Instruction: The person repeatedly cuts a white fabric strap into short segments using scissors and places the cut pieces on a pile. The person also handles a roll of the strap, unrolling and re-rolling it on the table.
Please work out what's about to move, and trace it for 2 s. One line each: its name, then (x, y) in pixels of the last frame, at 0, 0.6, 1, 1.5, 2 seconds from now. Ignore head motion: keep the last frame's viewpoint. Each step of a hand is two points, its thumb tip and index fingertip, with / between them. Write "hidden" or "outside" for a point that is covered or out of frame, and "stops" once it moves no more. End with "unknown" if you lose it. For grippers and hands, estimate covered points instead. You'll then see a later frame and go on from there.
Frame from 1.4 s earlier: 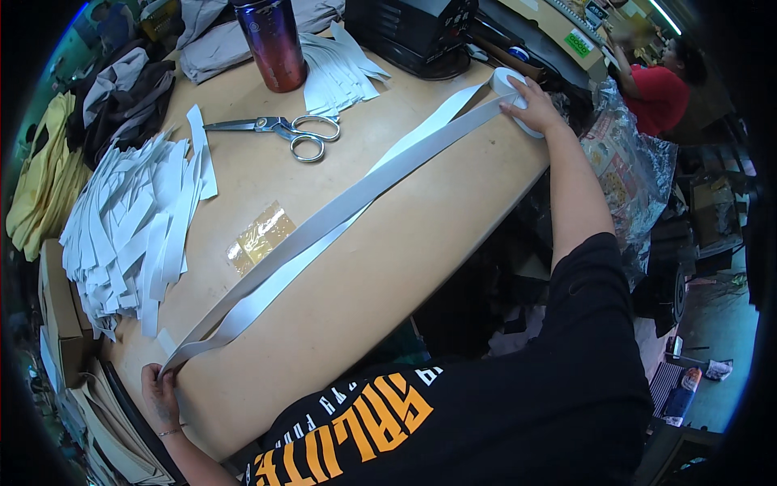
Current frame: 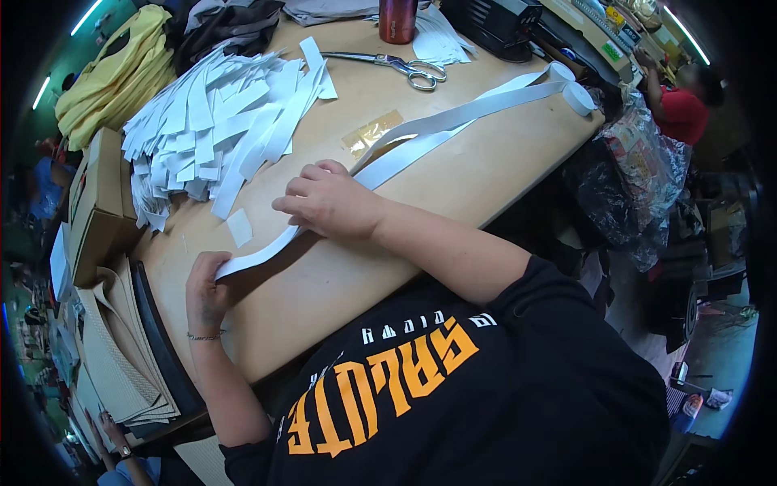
white fabric strap: (395, 152) (361, 171) (354, 196) (338, 212) (331, 212)
left hand: (219, 272)/(223, 253) (215, 262)/(218, 259) (231, 304)/(226, 302) (236, 287)/(221, 271) (232, 274)/(224, 257)
right hand: (295, 219)/(290, 211) (405, 139)/(401, 131) (414, 160)/(414, 149) (282, 273)/(263, 251) (249, 263)/(249, 252)

